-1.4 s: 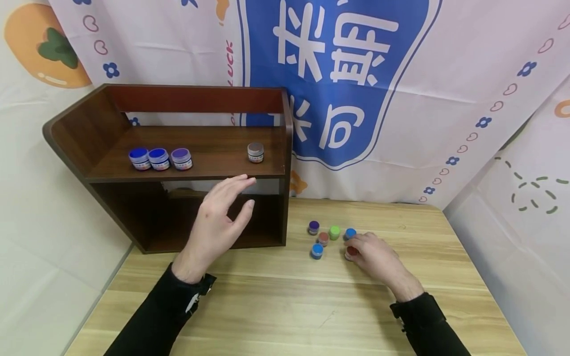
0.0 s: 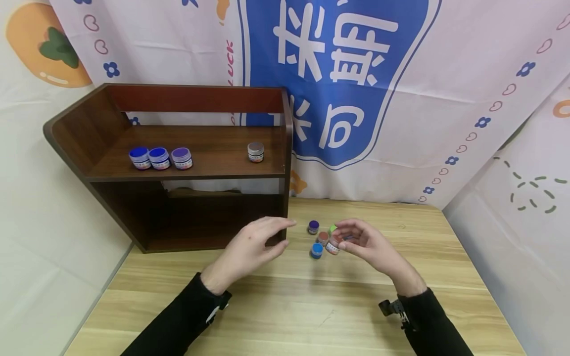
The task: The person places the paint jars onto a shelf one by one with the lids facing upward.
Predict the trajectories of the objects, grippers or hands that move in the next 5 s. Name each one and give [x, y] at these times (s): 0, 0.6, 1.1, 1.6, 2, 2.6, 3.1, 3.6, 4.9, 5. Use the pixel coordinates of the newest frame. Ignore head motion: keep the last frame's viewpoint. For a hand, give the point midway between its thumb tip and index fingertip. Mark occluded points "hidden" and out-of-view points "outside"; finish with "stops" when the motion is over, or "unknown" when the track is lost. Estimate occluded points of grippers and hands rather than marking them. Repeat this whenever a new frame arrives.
paint jar with salmon lid: [334, 245] [322, 251] [317, 256] [308, 244] [291, 219] [259, 184] [234, 164] [232, 163] [229, 152] [228, 151]
left hand: [285, 233] [303, 250] [306, 255] [297, 246] [279, 222] [245, 188] [221, 167] [220, 166] [226, 164] [230, 170]
right hand: [330, 236] [322, 246] [316, 250] [315, 239] [316, 239] [316, 243] [316, 245] [315, 247] [324, 240] [325, 238]

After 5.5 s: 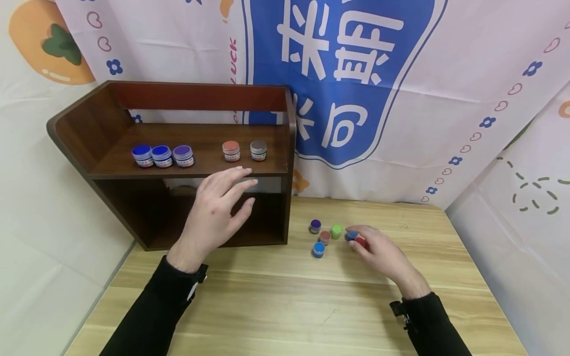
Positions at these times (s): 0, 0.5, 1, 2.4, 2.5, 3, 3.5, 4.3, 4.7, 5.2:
paint jar with bright red lid: [360, 243] [360, 243] [358, 246] [337, 243] [335, 243] [326, 246] [320, 249] [316, 249] [316, 248] [310, 241]
left hand: [248, 192] [254, 207] [261, 217] [285, 238] [288, 240] [300, 246] [307, 247] [308, 249] [308, 248] [300, 241]
right hand: [340, 236] [348, 241] [347, 245] [330, 239] [329, 239] [322, 241] [315, 245] stops

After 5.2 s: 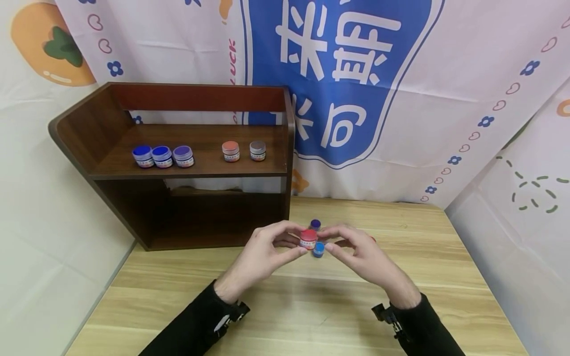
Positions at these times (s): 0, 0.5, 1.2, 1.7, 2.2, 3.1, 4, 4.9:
paint jar with bright red lid: [308, 239] [284, 215] [245, 179] [219, 162] [219, 160] [212, 152] stops
left hand: [299, 240] [275, 217] [235, 183] [209, 166] [213, 162] [208, 155] [265, 211] [290, 244]
right hand: [314, 241] [313, 243] [312, 248] [313, 250] [313, 251] [317, 250] [327, 239] [356, 235]

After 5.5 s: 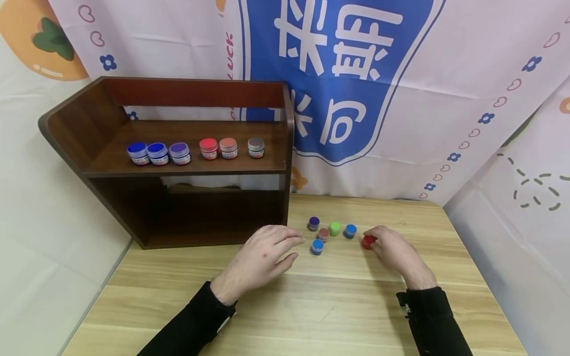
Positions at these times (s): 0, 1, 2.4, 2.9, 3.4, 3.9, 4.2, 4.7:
paint jar with crimson lid: [368, 241] [366, 244] [329, 248] [318, 260] [315, 260] [294, 232] [278, 202] [266, 162]
left hand: [293, 249] [294, 252] [300, 253] [306, 262] [303, 261] [281, 234] [265, 205] [253, 165]
right hand: [359, 241] [358, 244] [323, 244] [311, 255] [311, 255] [315, 247] [319, 244] [324, 242]

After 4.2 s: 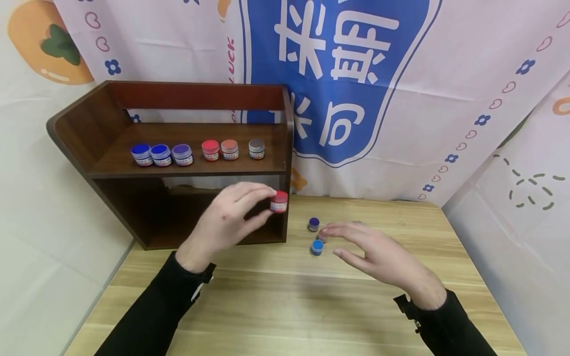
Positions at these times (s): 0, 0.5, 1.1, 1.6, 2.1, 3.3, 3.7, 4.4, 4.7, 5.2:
paint jar with crimson lid: [279, 202] [266, 163] [269, 159] [271, 153] [274, 148] [264, 146] stops
left hand: [266, 205] [254, 166] [257, 164] [263, 159] [265, 156] [250, 154] [259, 172] [274, 210] [281, 223] [284, 232]
right hand: [319, 244] [324, 242] [324, 243] [323, 244] [322, 244] [331, 236] [329, 233] [321, 235] [317, 235] [315, 236]

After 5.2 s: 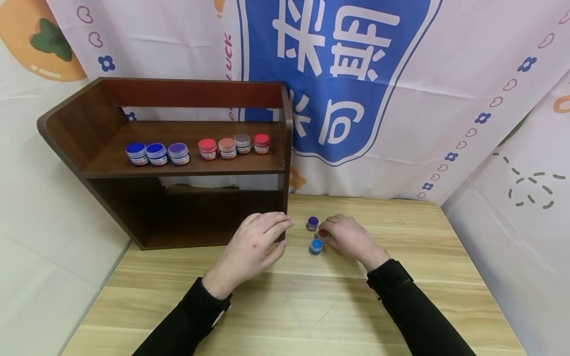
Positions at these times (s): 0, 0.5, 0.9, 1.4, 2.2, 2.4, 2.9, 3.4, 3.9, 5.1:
paint jar with reddish-brown lid: [322, 234] [324, 231] [325, 230] [320, 234] [309, 245] [305, 239] [282, 216] [247, 190] [217, 172] [111, 151]
left hand: [283, 232] [284, 232] [288, 234] [295, 238] [299, 245] [294, 241] [270, 219] [234, 194] [203, 176] [97, 152]
right hand: [314, 236] [316, 231] [317, 228] [312, 230] [307, 235] [309, 232] [311, 232] [317, 236] [321, 239] [324, 241]

